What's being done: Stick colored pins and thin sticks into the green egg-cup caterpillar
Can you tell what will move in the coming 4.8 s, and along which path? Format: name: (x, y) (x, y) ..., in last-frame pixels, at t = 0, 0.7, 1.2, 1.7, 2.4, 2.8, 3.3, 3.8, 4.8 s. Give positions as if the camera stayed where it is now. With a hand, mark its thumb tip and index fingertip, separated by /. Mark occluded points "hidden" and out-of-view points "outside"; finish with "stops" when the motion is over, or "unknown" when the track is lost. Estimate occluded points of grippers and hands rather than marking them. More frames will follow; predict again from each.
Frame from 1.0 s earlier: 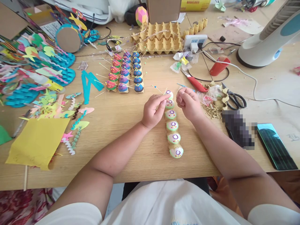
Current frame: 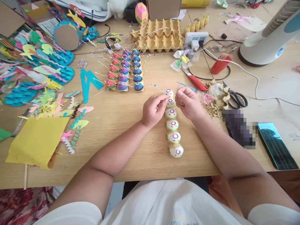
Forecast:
right hand: (178, 91)/(181, 96) (175, 95)/(176, 95) (178, 92)/(172, 91) (172, 96)/(172, 93) (174, 94)/(169, 95) (178, 90)/(169, 94) (171, 97)/(168, 94) (172, 95)/(170, 94) (173, 96)/(170, 92)

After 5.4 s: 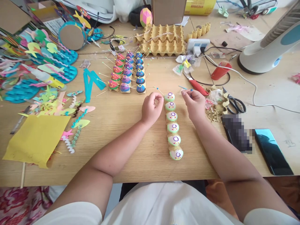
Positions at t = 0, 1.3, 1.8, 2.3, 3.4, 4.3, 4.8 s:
thin stick with blue bead: (187, 91) (184, 92) (184, 91) (185, 90) (182, 92) stops
right hand: (181, 90)/(182, 96) (179, 95)/(178, 97) (181, 92)/(182, 96) (181, 93)/(181, 96) (177, 94)/(178, 97) stops

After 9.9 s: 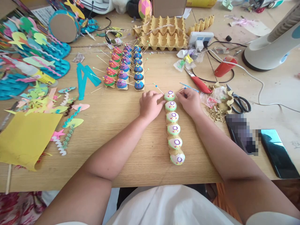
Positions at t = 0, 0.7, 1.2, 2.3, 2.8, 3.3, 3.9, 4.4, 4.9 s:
left hand: (164, 101)/(164, 96) (164, 101)/(164, 96) (163, 101)/(164, 96) (164, 101)/(164, 95) (163, 101)/(164, 96) (163, 102)/(163, 95) (156, 101)/(157, 98) (159, 105)/(161, 107) (160, 105)/(165, 107)
right hand: (177, 95)/(180, 98) (177, 95)/(180, 98) (177, 95)/(180, 99) (178, 95)/(177, 95) (177, 94)/(178, 92) (188, 90)/(193, 87) (182, 108)/(179, 100) (177, 110)/(176, 101) (178, 106)/(179, 108)

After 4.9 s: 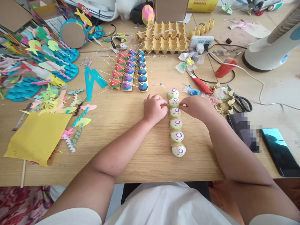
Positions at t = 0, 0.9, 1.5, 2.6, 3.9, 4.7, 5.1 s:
green egg-cup caterpillar: (176, 122) (176, 109) stops
thin wooden stick: hidden (161, 109) hidden (171, 95) (169, 93) (170, 91) (173, 92)
left hand: (163, 105)/(168, 107) (156, 100)/(163, 92) (163, 103)/(162, 102) (170, 97)/(170, 92) (173, 99)/(172, 99) (174, 100)/(174, 98) (169, 97)/(174, 95)
right hand: (180, 106)/(181, 108) (188, 96)/(183, 91) (181, 89)/(183, 93) (188, 86)/(185, 94) (173, 98)/(175, 100) (173, 99)/(175, 101) (181, 87)/(183, 94)

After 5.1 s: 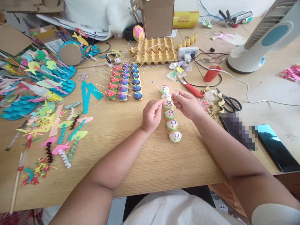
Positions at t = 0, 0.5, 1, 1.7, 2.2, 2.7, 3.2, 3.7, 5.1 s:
right hand: (171, 93)/(174, 99) (170, 96)/(171, 100) (169, 97)/(169, 102) (168, 98)/(168, 102) (169, 100)/(166, 99) (171, 96)/(167, 100) (169, 97)/(170, 100) (170, 97)/(171, 101) (167, 99)/(165, 98)

